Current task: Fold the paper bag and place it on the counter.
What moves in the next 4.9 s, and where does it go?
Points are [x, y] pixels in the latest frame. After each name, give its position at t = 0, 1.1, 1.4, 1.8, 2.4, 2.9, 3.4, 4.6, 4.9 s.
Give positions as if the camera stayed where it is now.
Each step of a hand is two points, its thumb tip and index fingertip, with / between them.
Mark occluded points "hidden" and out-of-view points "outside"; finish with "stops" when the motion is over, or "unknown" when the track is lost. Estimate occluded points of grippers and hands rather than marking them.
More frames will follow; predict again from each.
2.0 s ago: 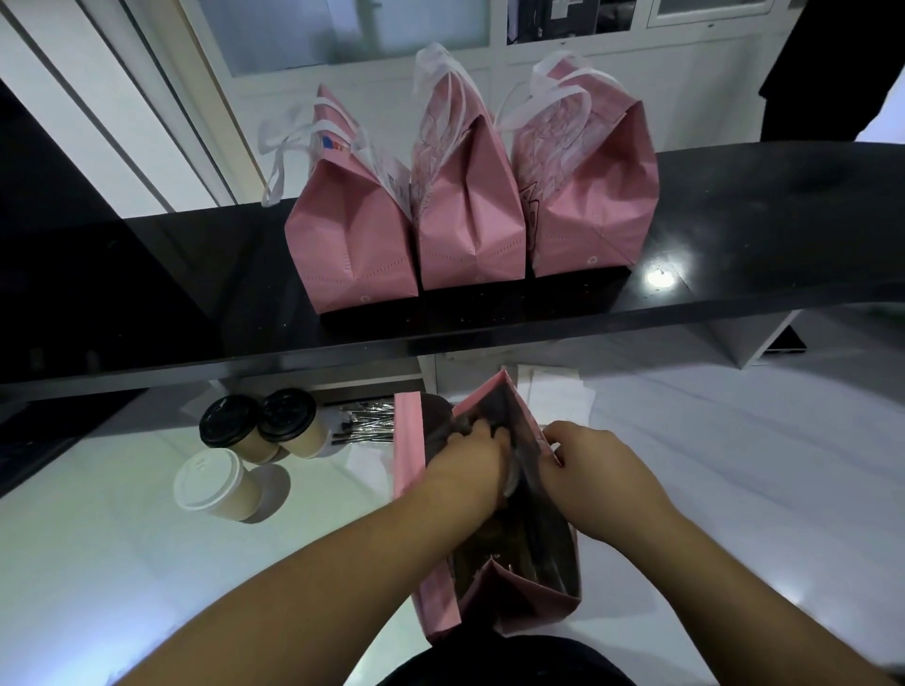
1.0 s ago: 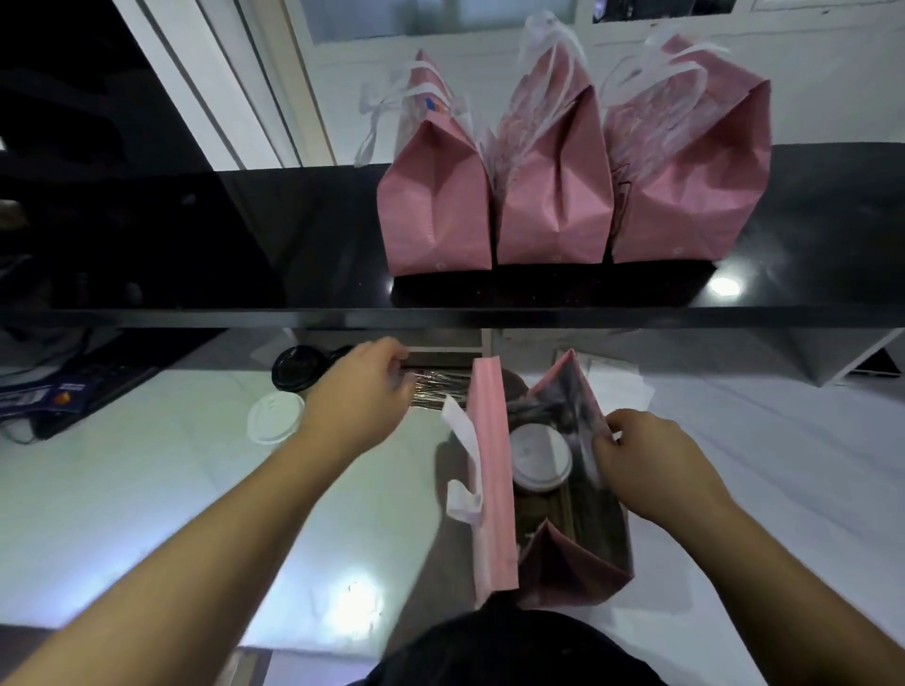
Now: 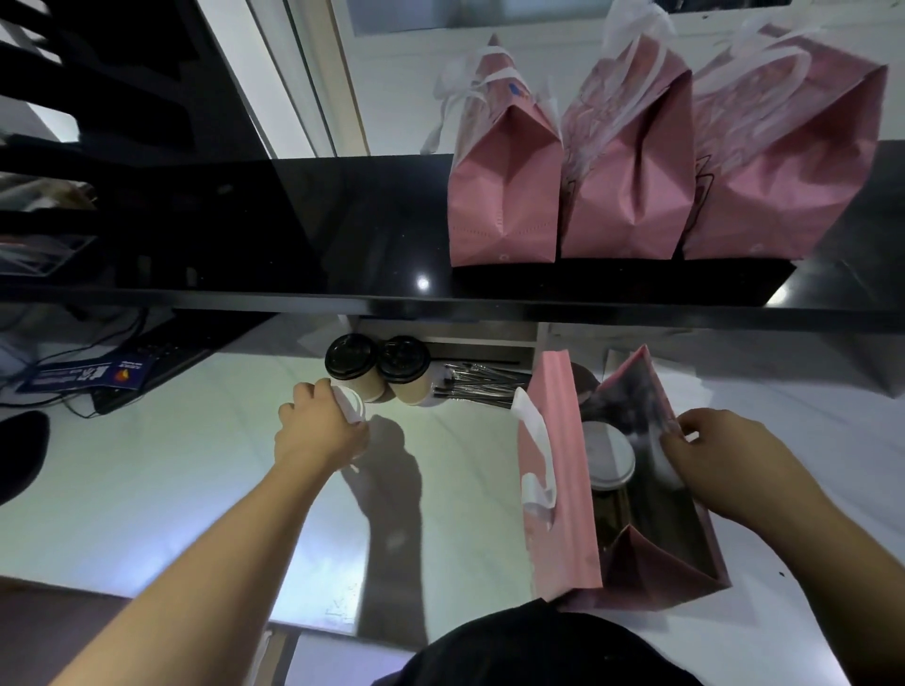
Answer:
pink paper bag with white handles: [614, 495] [635, 503] [629, 498] [619, 497] [609, 491] [623, 487] [633, 490] [639, 490] [631, 489]
paper cup with white lid: [345, 409] [635, 513] [638, 532] [627, 542] [624, 545] [614, 532] stops
wrapped black straws: hidden hidden hidden hidden hidden hidden [503, 398] [498, 411] [467, 410]
left hand: [360, 422]/[328, 395] [621, 523]/[652, 467] [617, 499]/[667, 474] [595, 531]/[647, 502] [602, 519]/[641, 508] [497, 354]/[500, 364] [468, 406]/[487, 397] [486, 425]/[475, 435] [462, 420]/[466, 414]
right hand: [657, 427]/[665, 441] [701, 447]/[697, 466] [709, 450]/[695, 462] [709, 453]/[706, 475] [694, 447]/[701, 476] [711, 451]/[710, 481] [704, 449]/[704, 478] [711, 454]/[708, 482] [701, 447]/[704, 480]

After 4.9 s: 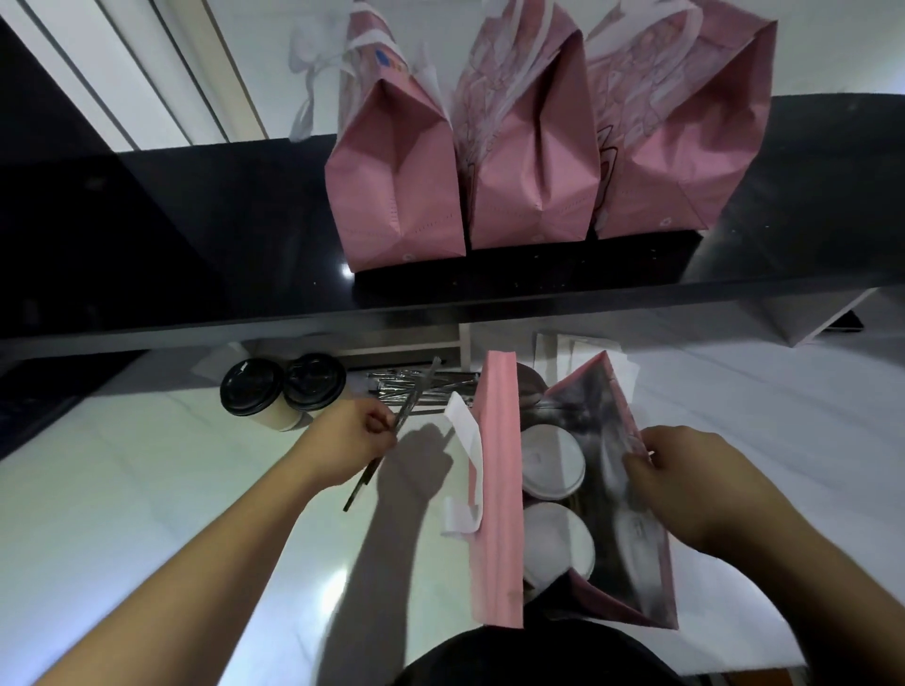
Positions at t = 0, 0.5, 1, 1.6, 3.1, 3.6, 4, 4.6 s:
pink paper bag with white handles: [568, 502] [572, 509] [563, 517] [570, 518] [549, 506] [545, 481] [548, 462] [548, 458]
wrapped black straws: [392, 433] [526, 498] [580, 526] hidden hidden hidden hidden hidden
left hand: [387, 444]/[391, 439] [538, 487]/[560, 462] [581, 464]/[572, 463] [545, 460]/[523, 441] [498, 410]/[506, 401] [450, 402]/[469, 389] [460, 385]/[472, 380] [457, 385]/[472, 382]
right hand: [632, 448]/[638, 483] [636, 445]/[647, 476] [637, 446]/[654, 480] [604, 435]/[621, 392] [671, 430]/[656, 455] [598, 388]/[599, 371] [594, 384]/[592, 367] [581, 391]/[582, 385]

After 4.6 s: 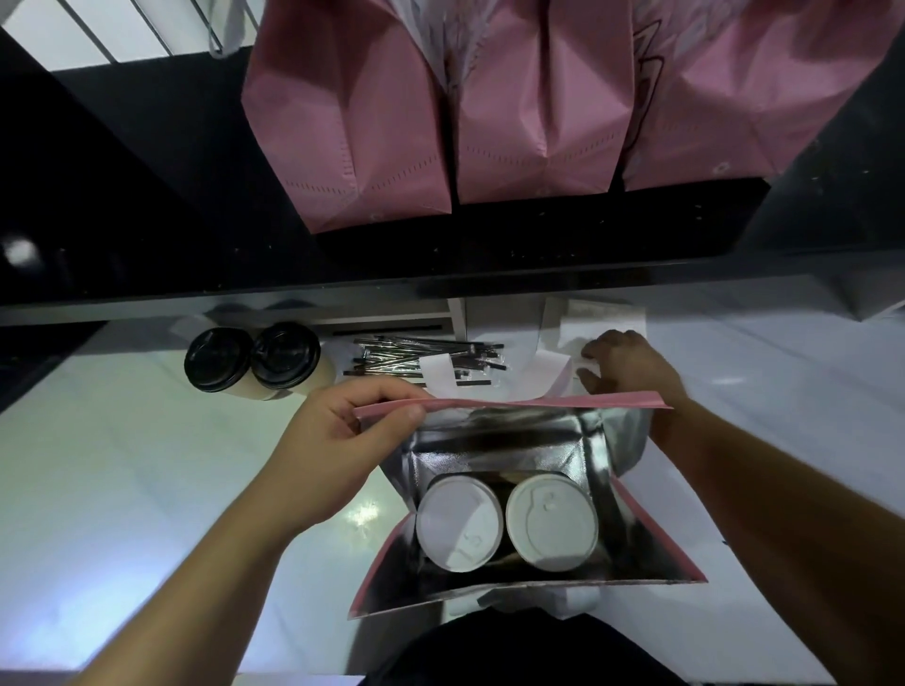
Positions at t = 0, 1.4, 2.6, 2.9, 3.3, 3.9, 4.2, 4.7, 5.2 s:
pink paper bag with white handles: [523, 501] [519, 518] [506, 515] [500, 511] [502, 516] [517, 543] [528, 570] [523, 546] [526, 547]
white paper napkins: [601, 331] [775, 392] [493, 558] [449, 540] [466, 538] [515, 655] stops
left hand: [417, 401]/[437, 396] [413, 389]/[427, 386] [415, 377]/[433, 388] [421, 378]/[436, 386] [422, 377]/[437, 389] [418, 424]/[434, 421] [422, 484]/[409, 403] [364, 556]/[357, 487] [411, 553]/[443, 514]
right hand: [590, 370]/[593, 361] [885, 313]/[845, 323] [488, 446]/[474, 433] [504, 526]/[484, 516] [530, 548]/[511, 540] [566, 509]/[535, 515] [679, 503]/[715, 499] [653, 632]/[636, 511] [631, 543]/[616, 523]

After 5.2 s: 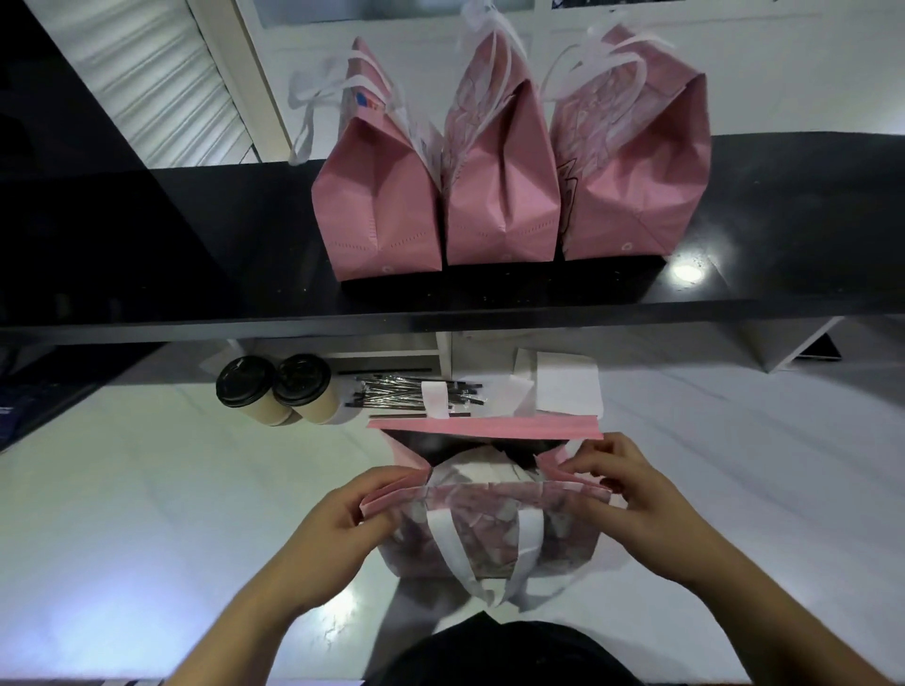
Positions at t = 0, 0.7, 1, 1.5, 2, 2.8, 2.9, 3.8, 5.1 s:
pink paper bag with white handles: [488, 502] [488, 504] [489, 504] [491, 509] [497, 511] [494, 508] [493, 506] [489, 509] outside
left hand: [397, 513]/[425, 475] [395, 476]/[384, 428] [397, 482]/[418, 475] [420, 478]/[441, 460] [491, 456]/[494, 445] [390, 458]/[414, 450] [393, 459]/[415, 448] [397, 447]/[415, 436] outside
right hand: [567, 499]/[554, 478] [575, 466]/[577, 442] [584, 479]/[577, 470] [541, 470]/[530, 450] [514, 463]/[509, 461] [577, 473]/[562, 457] [558, 481]/[549, 432] [543, 512]/[517, 451] outside

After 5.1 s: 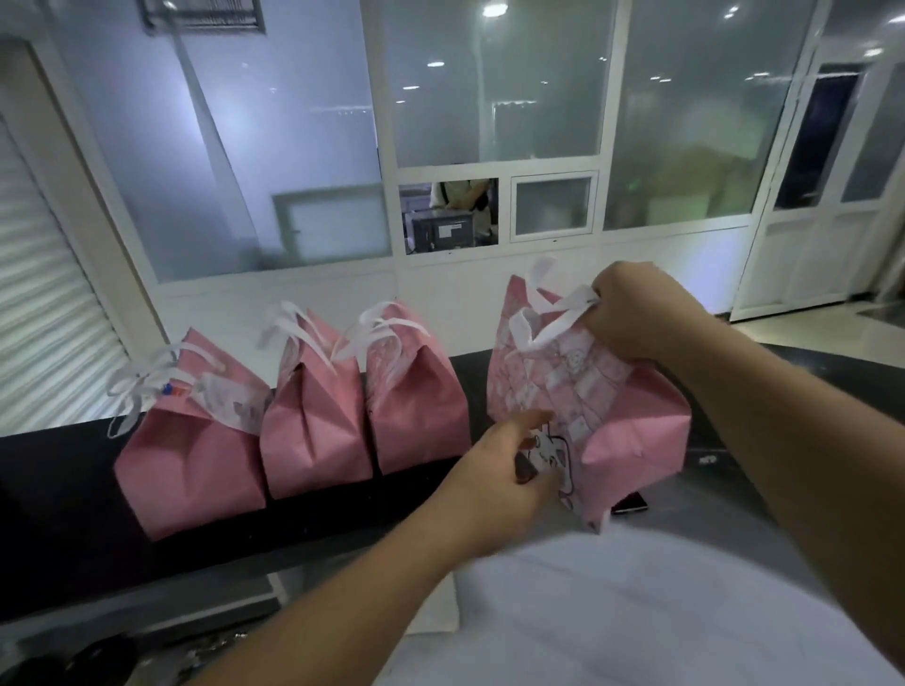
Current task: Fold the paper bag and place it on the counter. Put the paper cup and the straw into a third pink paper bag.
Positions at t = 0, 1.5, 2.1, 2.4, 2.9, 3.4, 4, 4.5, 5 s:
pink paper bag with white handles: [587, 403] [503, 372] stops
left hand: [561, 469]/[552, 408] [511, 474]/[497, 426] outside outside unknown
right hand: [591, 306]/[607, 323] [532, 388]/[545, 390] outside outside unknown

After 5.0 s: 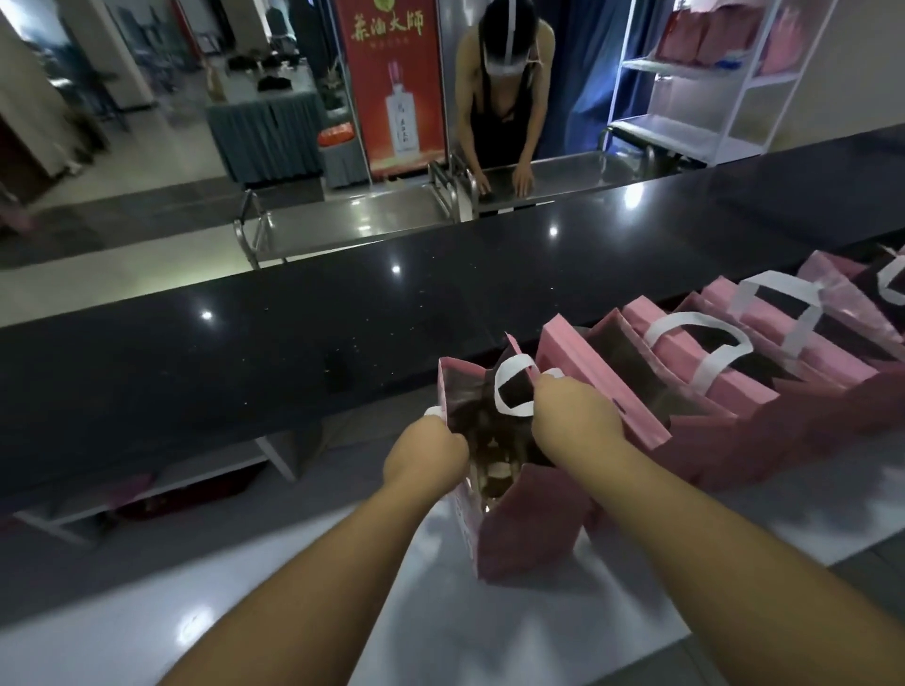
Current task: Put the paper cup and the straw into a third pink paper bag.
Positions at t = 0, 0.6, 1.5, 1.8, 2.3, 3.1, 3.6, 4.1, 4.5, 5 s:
pink paper bag with white handles: [512, 464] [293, 574] outside hidden hidden hidden hidden hidden hidden hidden
left hand: [447, 439]/[451, 435] [143, 613]/[169, 636] unknown
right hand: [553, 420]/[548, 386] [318, 489]/[314, 484] outside unknown

